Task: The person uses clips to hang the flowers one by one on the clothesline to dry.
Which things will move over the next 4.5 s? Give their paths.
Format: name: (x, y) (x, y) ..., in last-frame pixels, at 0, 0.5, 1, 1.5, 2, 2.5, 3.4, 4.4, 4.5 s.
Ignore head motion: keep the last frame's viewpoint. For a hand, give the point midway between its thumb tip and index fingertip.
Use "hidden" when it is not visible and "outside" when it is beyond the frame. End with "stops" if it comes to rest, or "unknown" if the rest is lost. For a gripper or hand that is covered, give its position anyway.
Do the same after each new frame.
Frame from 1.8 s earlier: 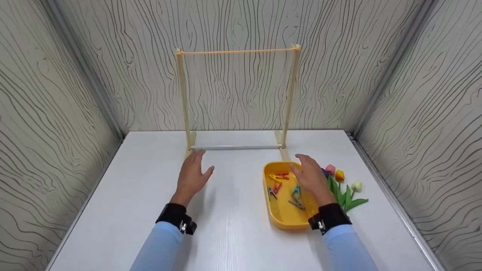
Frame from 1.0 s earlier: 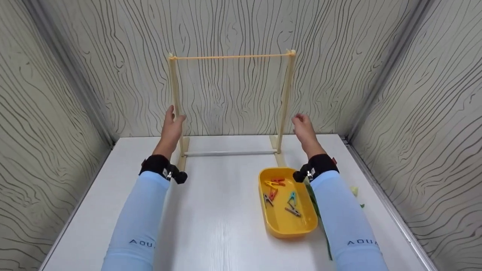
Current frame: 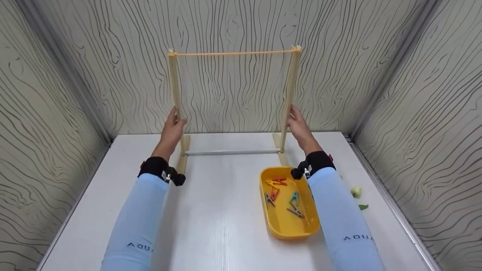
wooden clothesline rack: (233, 107) (238, 110) (239, 116) (240, 122) (242, 125) stops
yellow plastic tray: (289, 202) (289, 202) (289, 213) (287, 221) (285, 225) stops
gray clothespin: (295, 212) (295, 212) (293, 224) (291, 234) (290, 238) stops
light blue clothespin: (294, 199) (294, 199) (295, 210) (294, 219) (294, 224) stops
left hand: (186, 119) (188, 123) (187, 129) (185, 136) (186, 140) (186, 141) (186, 143) (189, 147) (195, 147)
right hand: (294, 118) (297, 121) (301, 129) (305, 137) (308, 139) (308, 140) (309, 140) (314, 145) (313, 148)

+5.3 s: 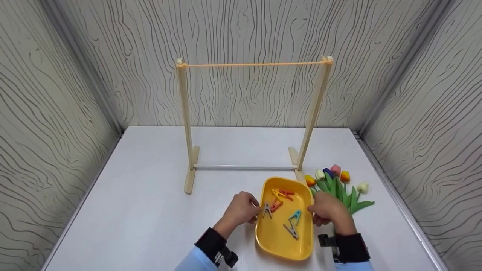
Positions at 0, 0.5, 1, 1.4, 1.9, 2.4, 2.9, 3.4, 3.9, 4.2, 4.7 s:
yellow plastic tray: (285, 218) (250, 205) (230, 200) stops
gray clothespin: (291, 231) (258, 216) (239, 210) (240, 211) (240, 211) (240, 211) (240, 191) (246, 170) (249, 156) stops
light blue clothespin: (295, 218) (261, 202) (242, 197) stops
left hand: (266, 216) (233, 206) (212, 203) (213, 199) (246, 208) (246, 207) (248, 199) (254, 175) (257, 160) stops
right hand: (315, 218) (279, 204) (259, 199) (258, 197) (257, 195) (255, 198) (254, 194) (251, 181) (254, 169) (253, 166) (251, 166)

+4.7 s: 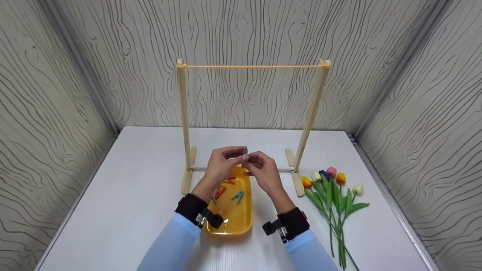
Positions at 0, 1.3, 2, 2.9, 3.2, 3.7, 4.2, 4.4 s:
gray clothespin: (246, 154) (239, 158) (240, 158) (239, 155) (239, 148) (238, 127) (221, 84) hidden
orange tulip: (324, 212) (323, 210) (322, 207) (306, 178) (302, 159) (275, 131) (249, 109) hidden
left hand: (253, 159) (247, 159) (247, 160) (246, 157) (246, 150) (244, 128) (226, 83) unknown
right hand: (249, 167) (326, 207) (325, 209) (308, 184) (304, 163) (277, 137) (252, 115) unknown

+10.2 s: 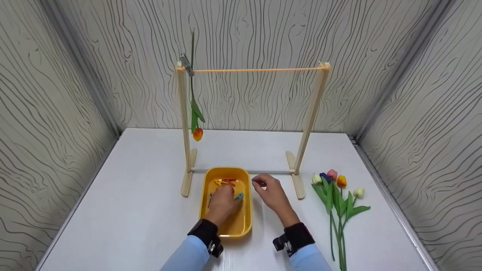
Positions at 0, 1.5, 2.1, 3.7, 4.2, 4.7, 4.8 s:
light blue clothespin: (239, 197) (243, 184) (243, 170) (244, 162) (240, 162) stops
left hand: (244, 202) (249, 189) (250, 174) (249, 163) (245, 162) stops
right hand: (258, 188) (248, 190) (250, 180) (250, 171) (292, 187) unknown

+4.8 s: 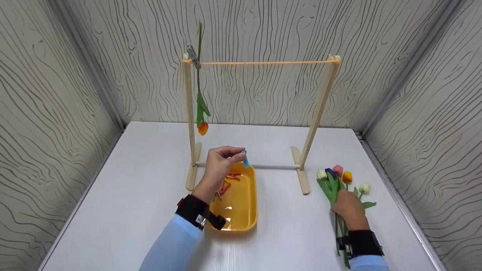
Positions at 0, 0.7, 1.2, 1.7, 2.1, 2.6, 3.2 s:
light blue clothespin: (246, 159) (246, 161) (246, 161) (245, 159) (246, 157) (246, 152) (245, 119)
white tulip: (335, 208) (317, 209) (307, 206) (305, 208) (301, 195) (287, 162) (266, 122)
left hand: (250, 158) (251, 160) (251, 160) (250, 159) (250, 156) (251, 151) (250, 117)
right hand: (342, 213) (322, 211) (311, 211) (306, 214) (304, 203) (292, 171) (269, 131)

